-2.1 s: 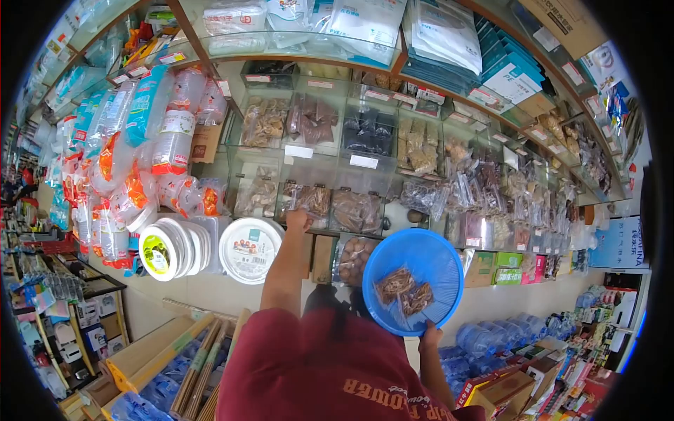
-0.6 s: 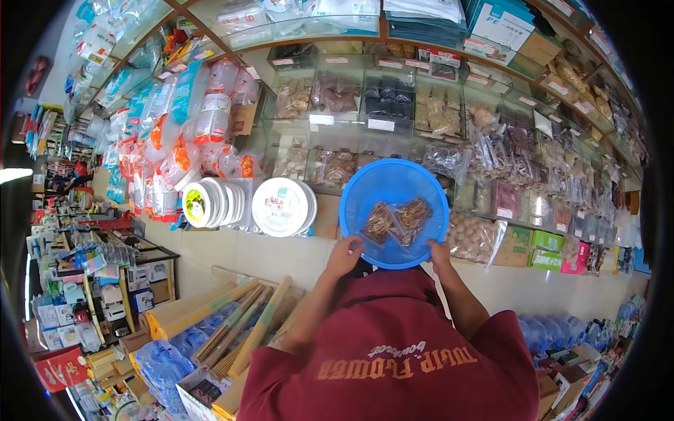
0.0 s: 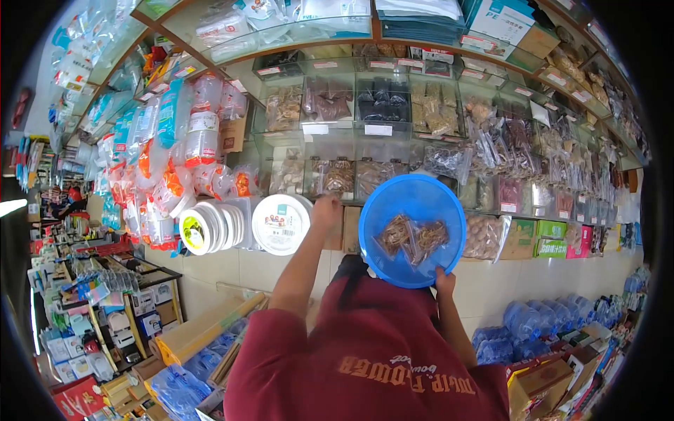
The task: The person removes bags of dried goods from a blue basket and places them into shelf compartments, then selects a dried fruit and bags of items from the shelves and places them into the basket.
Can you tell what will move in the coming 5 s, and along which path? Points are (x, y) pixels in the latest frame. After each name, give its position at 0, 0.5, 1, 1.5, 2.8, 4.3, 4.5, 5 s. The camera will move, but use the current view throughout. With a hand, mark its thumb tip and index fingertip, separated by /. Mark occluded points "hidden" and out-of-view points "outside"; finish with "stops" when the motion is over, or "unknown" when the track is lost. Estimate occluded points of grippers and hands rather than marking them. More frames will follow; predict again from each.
blue plastic basket: (412, 230) (406, 254) (405, 268) (417, 270) (513, 336) (603, 274) (616, 272) (620, 249)
clear bag of dried roots: (337, 177) (337, 177) (341, 176) (397, 247) (508, 326) (602, 265) (616, 261) (620, 238)
clear bag of dried roots: (395, 235) (387, 251) (389, 260) (400, 264) hidden (598, 278) (612, 272) (616, 255)
clear bag of dried roots: (428, 238) (417, 264) (415, 282) (426, 286) (506, 349) (601, 286) (615, 282) (620, 260)
clear bag of dried roots: hidden hidden hidden hidden (513, 350) (606, 275) (620, 272) (625, 248)
left hand: (339, 202)/(339, 201) (335, 186)/(336, 186) (333, 182)/(336, 180) (385, 254)/(387, 249) (495, 320)/(500, 314) (596, 277)/(595, 276) (609, 274)/(608, 270) (612, 269)/(612, 260)
right hand: (438, 267)/(435, 268) (416, 295)/(414, 294) (410, 312)/(408, 312) (419, 316)/(417, 316) (493, 372)/(487, 366) (592, 320)/(587, 313) (609, 310)/(603, 302) (617, 278)/(616, 271)

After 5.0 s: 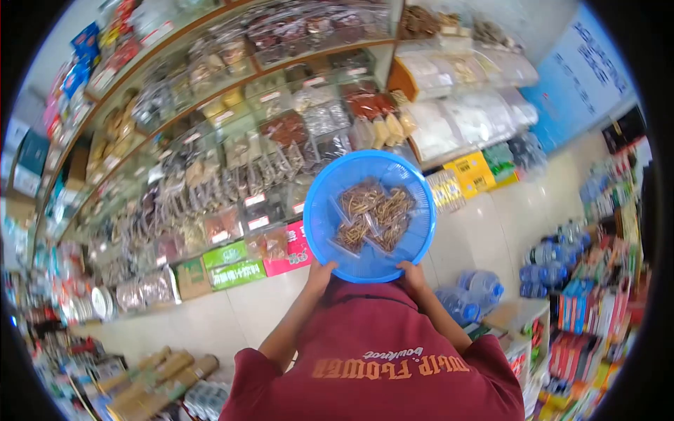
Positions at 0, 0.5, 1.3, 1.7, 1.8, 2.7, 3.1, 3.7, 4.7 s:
blue plastic basket: (370, 217) (326, 264) (218, 320) (173, 333) (170, 335) (134, 359) (129, 364) (112, 356) (106, 324)
clear bag of dried roots: (358, 199) (301, 257) (205, 328) (174, 340) (167, 341) (135, 363) (132, 368) (114, 361) (104, 321)
clear bag of dried roots: (352, 234) (327, 283) (232, 337) (188, 346) (183, 347) hidden hidden hidden hidden
clear bag of dried roots: (390, 232) (343, 250) (224, 309) (174, 319) (168, 321) (134, 352) (130, 358) (113, 350) (109, 328)
clear bag of dried roots: (395, 204) (322, 232) (205, 305) (164, 312) (161, 316) (126, 347) (122, 352) (106, 346) (105, 318)
left hand: (337, 265)/(335, 249) (344, 316)/(336, 308) (246, 356)/(238, 348) (198, 361)/(193, 357) (192, 363)/(189, 359) (155, 383)/(153, 381) (147, 384)/(146, 382) (126, 374)/(126, 373) (111, 345)/(111, 342)
right hand: (399, 265)/(397, 252) (380, 269)/(371, 258) (254, 311)/(251, 304) (195, 318)/(192, 314) (193, 321)/(189, 316) (144, 352)/(143, 347) (134, 356)/(135, 351) (114, 348)/(116, 345) (113, 341)/(117, 339)

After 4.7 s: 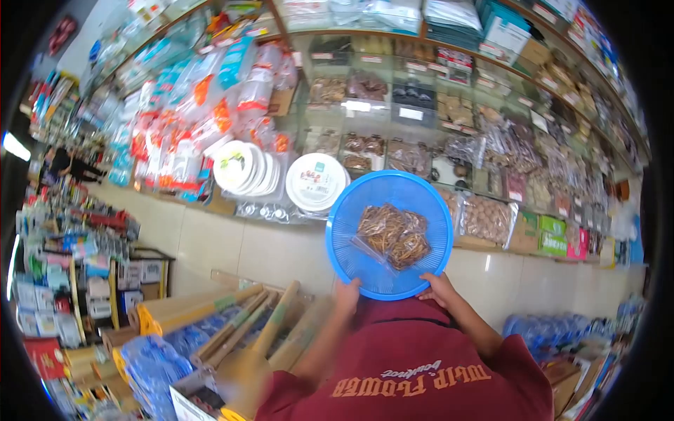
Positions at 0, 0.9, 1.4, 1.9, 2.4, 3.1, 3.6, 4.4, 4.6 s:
blue plastic basket: (389, 236) (410, 196) (407, 202) (412, 201) (403, 205) (401, 199) (398, 203) (447, 220) (488, 251)
round dried monk fruit: (460, 171) (460, 171) (460, 171) (459, 170) (455, 172) (430, 164) (413, 181) (465, 202) (507, 238)
clear bag of dried roots: (379, 227) (404, 193) (401, 195) (405, 194) (398, 198) (397, 193) (395, 194) (449, 212) (491, 242)
clear bag of dried roots: (406, 246) (424, 214) (423, 213) (429, 209) (422, 215) (415, 216) (411, 219) (450, 244) (484, 273)
clear bag of dried roots: (410, 224) (431, 195) (427, 193) (428, 190) (421, 195) (421, 200) (421, 203) (468, 231) (502, 265)
left hand: (357, 281)/(357, 273) (387, 233)/(382, 220) (393, 238)/(379, 227) (407, 237)/(397, 229) (393, 239)/(380, 229) (380, 233)/(370, 219) (366, 229)/(370, 220) (405, 239)/(411, 235) (446, 263)/(453, 256)
right hand: (421, 276)/(419, 273) (468, 232)/(463, 232) (465, 197)/(463, 196) (458, 177)/(458, 174) (455, 177)/(455, 173) (431, 181)/(431, 164) (447, 233)/(457, 217) (430, 317)/(429, 322) (482, 315)/(477, 310)

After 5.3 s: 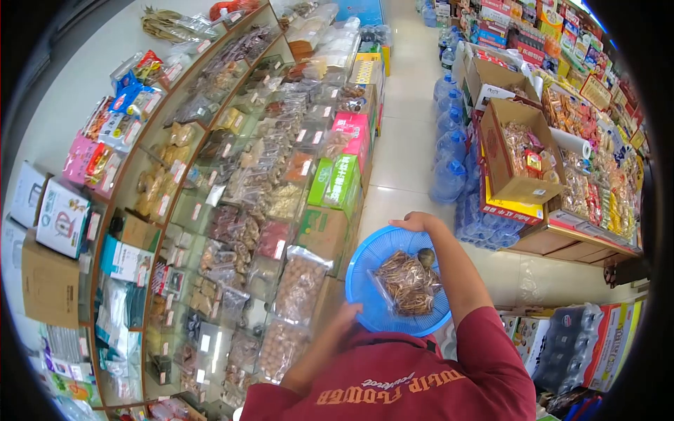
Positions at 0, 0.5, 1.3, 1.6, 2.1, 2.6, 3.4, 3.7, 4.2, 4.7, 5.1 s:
blue plastic basket: (400, 281) (416, 194) (406, 108) (399, 87) (393, 64) (377, 59) (379, 98) (383, 123) (390, 164) (363, 210) (371, 267)
round dried monk fruit: (425, 257) (431, 163) (415, 87) (402, 67) (394, 48) (370, 46) (360, 87) (363, 113) (370, 159) (336, 210) (352, 282)
clear bag of dried roots: (398, 276) (413, 191) (403, 107) (392, 86) (388, 63) (375, 61) (381, 101) (386, 127) (396, 168) (370, 213) (381, 268)
clear bag of dried roots: (414, 301) (428, 214) (419, 121) (410, 95) (404, 67) (391, 57) (386, 88) (385, 109) (384, 144) (357, 187) (358, 243)
clear bag of dried roots: (430, 281) (441, 195) (428, 109) (414, 83) (407, 57) (384, 50) (369, 85) (367, 109) (366, 153) (337, 199) (345, 265)
left hand: (362, 310)/(365, 303) (378, 220)/(381, 217) (364, 102)/(360, 105) (380, 41)/(377, 47) (379, 38)/(379, 45) (348, 42)/(348, 51) (340, 97)/(346, 109) (347, 134)/(351, 147) (371, 202)/(379, 208) (336, 262)/(350, 266) (370, 333)/(379, 327)
right hand: (391, 224)/(408, 223) (421, 139)/(437, 150) (404, 81)/(409, 83) (390, 64)/(392, 63) (386, 43)/(390, 42) (355, 48)/(353, 48) (348, 99)/(341, 100) (357, 131)/(346, 132) (374, 187)/(361, 191) (344, 244)/(328, 248) (368, 314)/(353, 324)

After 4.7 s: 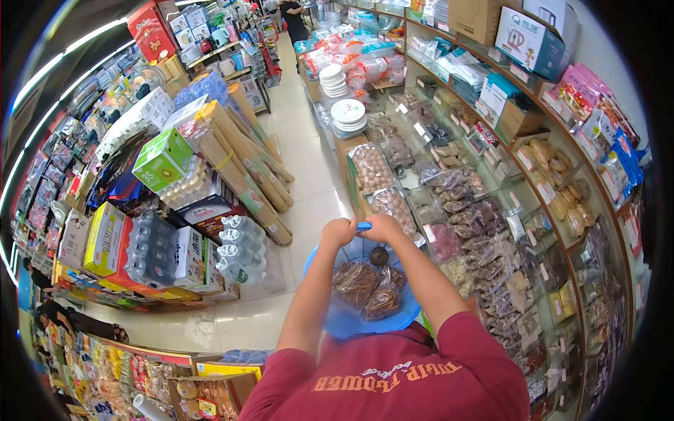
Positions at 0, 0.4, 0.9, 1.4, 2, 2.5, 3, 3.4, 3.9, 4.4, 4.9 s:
blue plastic basket: (363, 282) (331, 240) (316, 193) (317, 157) (348, 131) (375, 133) (381, 123) (382, 151) (379, 149) (374, 140) (373, 146)
round dried monk fruit: (379, 256) (335, 214) (324, 170) (328, 140) (365, 123) (396, 132) (397, 123) (399, 157) (391, 155) (386, 147) (383, 152)
clear bag of dried roots: (355, 282) (329, 252) (317, 211) (315, 179) (341, 153) (371, 155) (381, 152) (389, 168) (383, 165) (385, 157) (382, 149)
clear bag of dried roots: hidden hidden hidden hidden hidden hidden hidden (370, 160) (363, 155) (360, 145) (357, 149)
clear bag of dried roots: (381, 302) (352, 253) (330, 205) (329, 167) (355, 146) (372, 145) (373, 132) (369, 149) (365, 146) stops
clear bag of dried roots: (393, 279) (352, 229) (335, 185) (335, 152) (367, 137) (389, 143) (390, 133) hidden hidden hidden hidden
left hand: (354, 219)/(347, 230) (304, 189)/(302, 201) (302, 148)/(300, 160) (308, 120)/(304, 130) (357, 98)/(351, 106) (404, 106)/(397, 111) (389, 98)/(392, 93) (344, 133)/(344, 131) (363, 125)/(369, 118) (375, 139)/(387, 123) (372, 128)/(384, 114)
right hand: (357, 236)/(370, 230) (313, 202)/(320, 193) (306, 156)/(315, 151) (311, 125)/(321, 124) (358, 105)/(366, 106) (400, 116)/(406, 121) (410, 122)/(414, 128) (404, 161)/(403, 165) (390, 161)/(393, 167) (380, 152)/(385, 155) (375, 158)/(379, 161)

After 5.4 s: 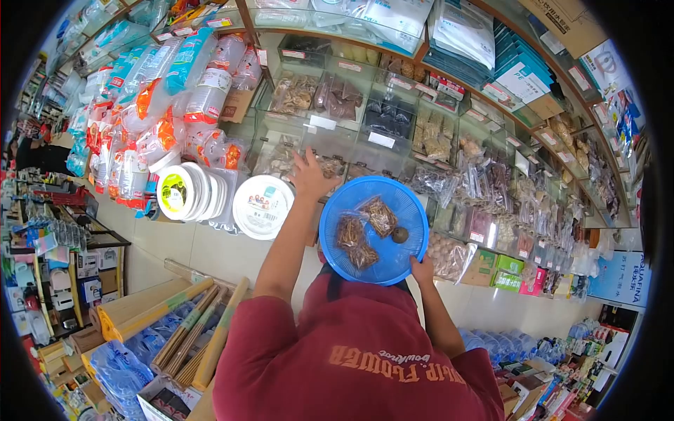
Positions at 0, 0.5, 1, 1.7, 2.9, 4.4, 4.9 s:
clear bag of dried roots: (362, 256) (364, 256) (368, 252) stops
left hand: (337, 180)/(307, 149) (338, 218)/(331, 202) (338, 215)/(330, 213) stops
right hand: (412, 256)/(413, 254) (410, 255)/(411, 253) (415, 237)/(417, 240) (417, 236)/(418, 240) (418, 234)/(419, 240) (408, 231)/(418, 236) (410, 232)/(418, 235)

